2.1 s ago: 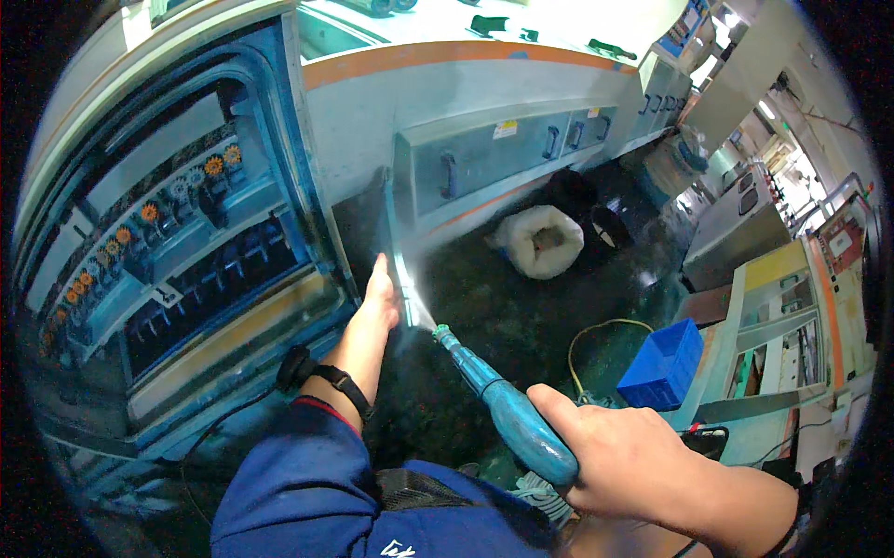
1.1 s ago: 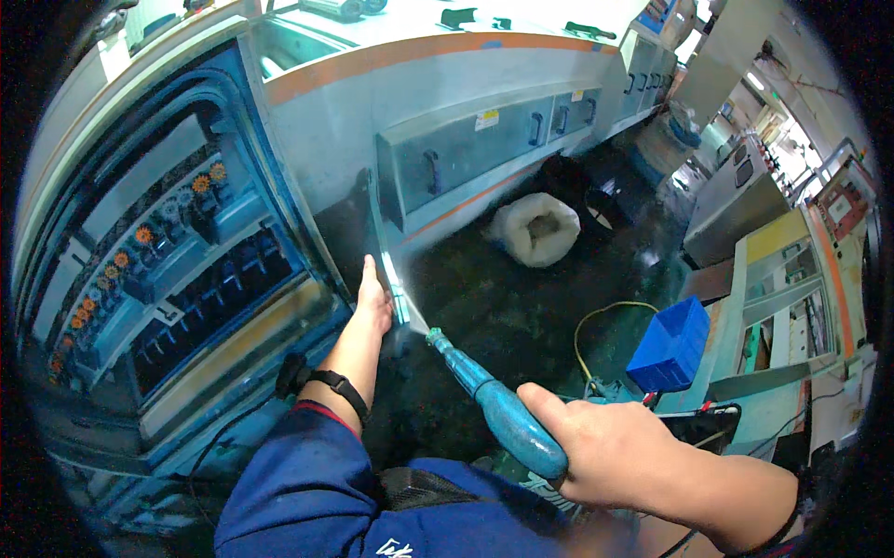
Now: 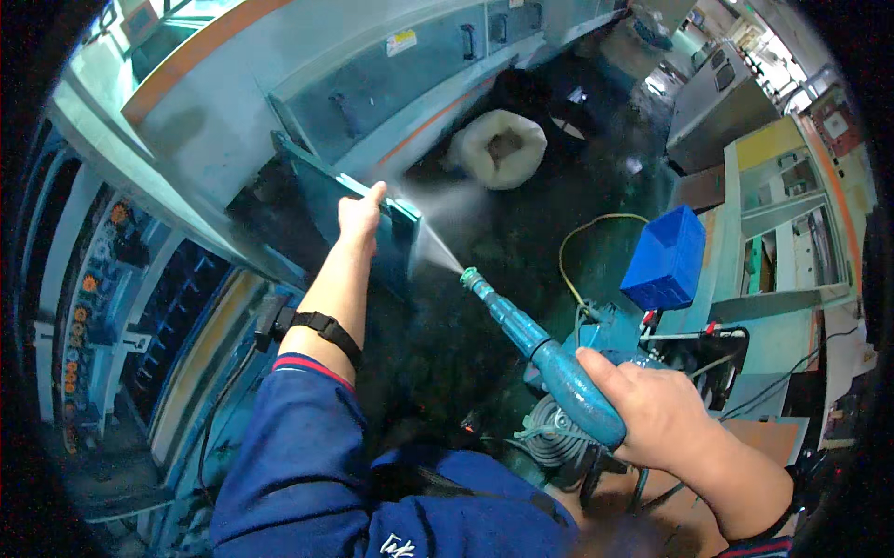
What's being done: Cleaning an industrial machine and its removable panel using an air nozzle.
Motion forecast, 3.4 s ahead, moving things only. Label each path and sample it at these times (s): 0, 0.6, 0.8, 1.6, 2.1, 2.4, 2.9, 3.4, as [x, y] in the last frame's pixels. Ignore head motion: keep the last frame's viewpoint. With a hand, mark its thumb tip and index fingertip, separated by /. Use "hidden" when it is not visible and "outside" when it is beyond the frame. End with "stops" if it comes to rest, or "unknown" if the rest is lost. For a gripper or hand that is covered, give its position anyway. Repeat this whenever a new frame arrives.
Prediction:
blue spray gun: [567, 384] [572, 375] [571, 371] [559, 360] [548, 353] [540, 352] [530, 353] [521, 358]
blue framed machine panel: [346, 216] [345, 216] [345, 216] [352, 214] [358, 214] [361, 217] [368, 216] [378, 218]
left hand: [385, 184]/[368, 199] [405, 202]/[396, 199] [409, 204]/[398, 201] [418, 203]/[420, 196] [421, 198]/[424, 191] [423, 195]/[426, 189] [429, 191]/[432, 184] [437, 189]/[440, 181]
right hand: [608, 424]/[587, 354] [617, 397]/[591, 348] [611, 396]/[586, 344] [599, 382]/[574, 333] [589, 386]/[559, 327] [580, 380]/[551, 328] [568, 372]/[539, 334] [561, 376]/[531, 340]

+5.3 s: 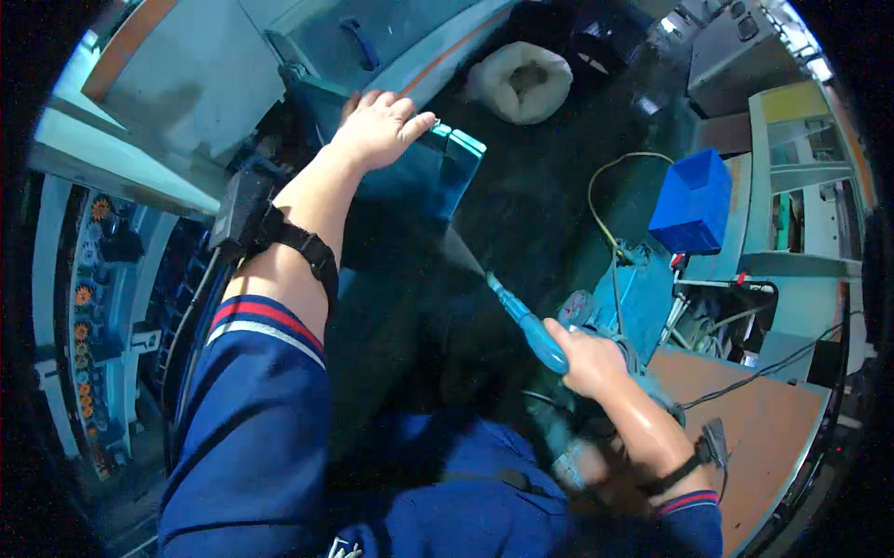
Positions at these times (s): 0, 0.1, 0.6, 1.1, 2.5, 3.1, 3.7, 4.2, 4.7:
blue spray gun: [541, 339] [572, 351] [594, 399] [534, 383] [439, 260] [443, 266] [417, 215] [404, 221] [409, 238]
blue framed machine panel: [384, 170] [376, 167] [373, 161] [379, 151] [370, 150] [359, 143] [375, 147] stops
left hand: [425, 121]/[407, 112] [419, 121]/[403, 111] [380, 122]/[403, 106] [426, 95]/[405, 105] [426, 120]/[408, 110] [378, 108]/[370, 95] [349, 101]/[338, 81] [349, 99]/[339, 71] [351, 99]/[345, 75]
right hand: [569, 364]/[551, 321] [587, 389]/[584, 330] [597, 434]/[612, 379] [564, 421]/[557, 358] [501, 287]/[458, 231] [494, 288]/[456, 240] [464, 226]/[426, 187] [455, 236]/[408, 195] [434, 235]/[408, 215]

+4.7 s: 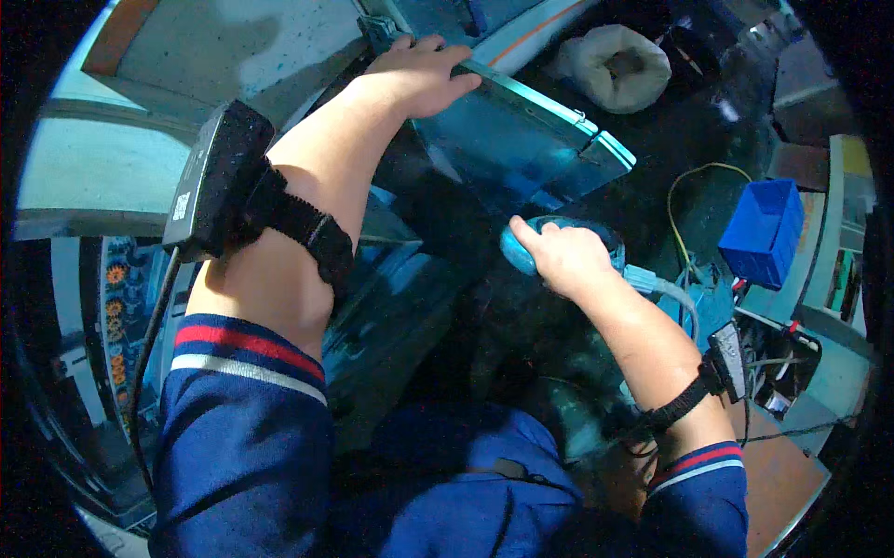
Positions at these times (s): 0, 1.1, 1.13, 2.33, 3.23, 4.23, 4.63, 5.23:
blue spray gun: [518, 247] [512, 334] [522, 331] [643, 453] [653, 490] [640, 523] [651, 474] [641, 416]
blue framed machine panel: [496, 137] [471, 133] [483, 132] [603, 183] [584, 179] [644, 188] [649, 189] [657, 219]
left hand: [472, 81]/[462, 49] [448, 94]/[448, 63] [450, 94]/[447, 62] [589, 157]/[579, 143] [563, 177]/[555, 175] [683, 233]/[638, 216] [682, 234]/[639, 215] [686, 233]/[656, 231]
right hand: [546, 249]/[521, 221] [526, 358]/[537, 312] [526, 360]/[538, 315] [634, 482]/[666, 436] [654, 513]/[679, 475] [645, 550]/[662, 520] [656, 507]/[674, 466] [650, 439]/[656, 405]

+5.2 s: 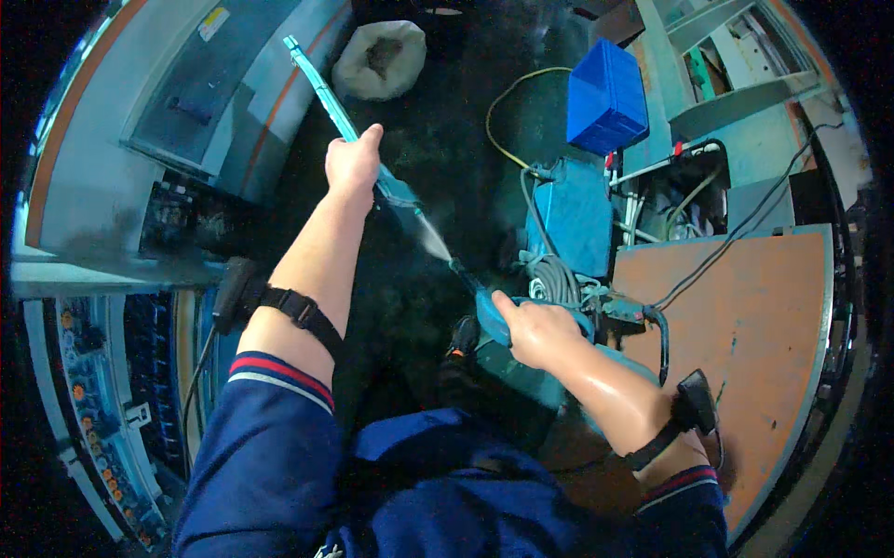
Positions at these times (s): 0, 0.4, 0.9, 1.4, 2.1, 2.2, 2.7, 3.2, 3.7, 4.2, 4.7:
blue spray gun: [492, 315] [489, 304] [479, 297] [472, 288] [432, 270] [449, 263] [443, 257] [408, 277] [347, 294] [358, 240] [383, 259]
blue framed machine panel: [349, 139] [357, 153] [340, 166] [307, 197] [288, 215] [287, 210] [287, 215] [279, 209] [275, 207] stops
left hand: [381, 129]/[366, 149] [356, 141]/[347, 146] [311, 168]/[288, 160] [261, 223]/[243, 210] [227, 237]/[219, 245] [236, 234]/[222, 238] [232, 257]/[212, 243] [207, 235]/[199, 221] [203, 230]/[195, 228] [220, 237]/[206, 221] [221, 235]/[207, 220]
right hand: [523, 333]/[502, 296] [511, 315]/[496, 287] [500, 312]/[490, 291] [489, 301]/[481, 282] [453, 288]/[445, 266] [464, 281]/[462, 265] [457, 275]/[454, 257] [426, 293]/[417, 273] [373, 314]/[354, 278] [369, 264]/[363, 217] [394, 279]/[388, 239]

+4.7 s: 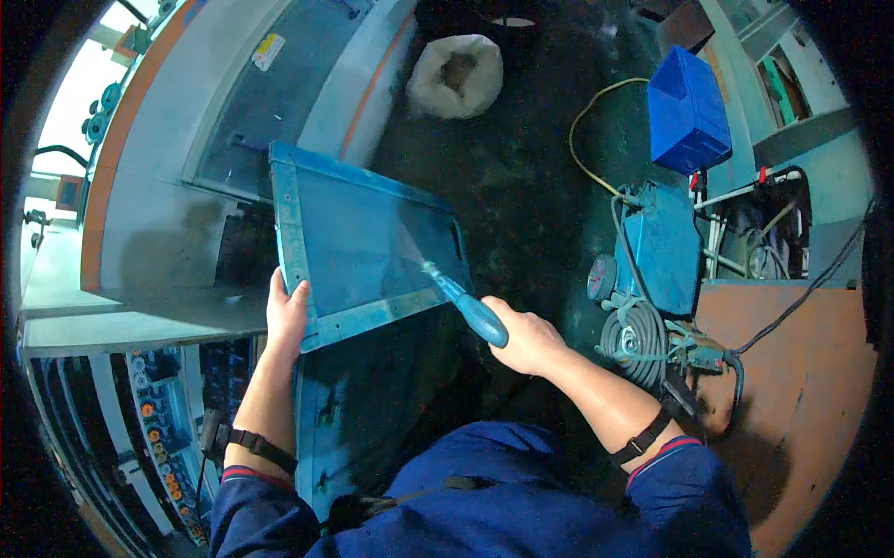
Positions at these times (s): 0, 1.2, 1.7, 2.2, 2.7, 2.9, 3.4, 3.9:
blue spray gun: [481, 318] [418, 324] [450, 346] [454, 350] [461, 340] [465, 333] [472, 315] [477, 299]
blue framed machine panel: [360, 246] [361, 257] [375, 261] [384, 243] [393, 233] [393, 232] [399, 222] [401, 229]
left hand: [304, 282]/[287, 265] [315, 289]/[303, 272] [348, 291]/[330, 269] [377, 248]/[352, 250] [398, 246]/[361, 239] [400, 248]/[361, 239] [406, 250]/[362, 239] [396, 264]/[361, 242]
right hand: [491, 340]/[485, 297] [459, 351]/[428, 287] [492, 353]/[457, 316] [484, 355]/[457, 323] [493, 344]/[468, 310] [495, 339]/[470, 305] [498, 323]/[477, 290] [499, 312]/[480, 279]

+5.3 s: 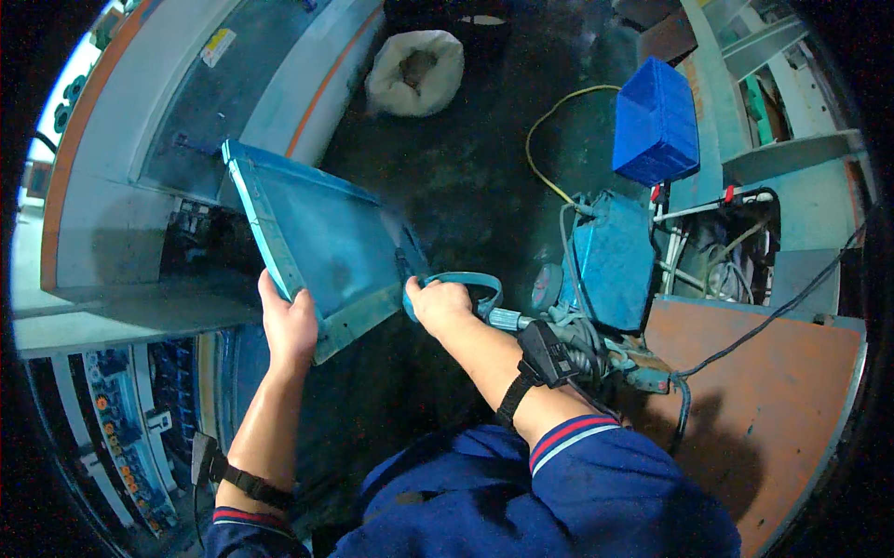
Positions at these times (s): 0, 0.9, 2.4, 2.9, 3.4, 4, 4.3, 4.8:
blue spray gun: [412, 296] [414, 280] [397, 290] [425, 324] [449, 347] [498, 383] [516, 398] [526, 501]
blue framed machine panel: [324, 248] [318, 250] [285, 282] [293, 274] [303, 267] [340, 264] [359, 253] [369, 204]
left hand: [300, 292]/[272, 264] [292, 289]/[266, 274] [260, 341]/[238, 317] [261, 328]/[241, 298] [271, 318]/[253, 285] [308, 283]/[286, 252] [348, 298]/[348, 261] [355, 204]/[391, 170]
right hand: [428, 305]/[416, 278] [429, 283]/[421, 265] [414, 309]/[408, 282] [439, 341]/[437, 309] [467, 366]/[461, 335] [512, 403]/[508, 370] [533, 422]/[528, 382] [537, 521]/[539, 482]

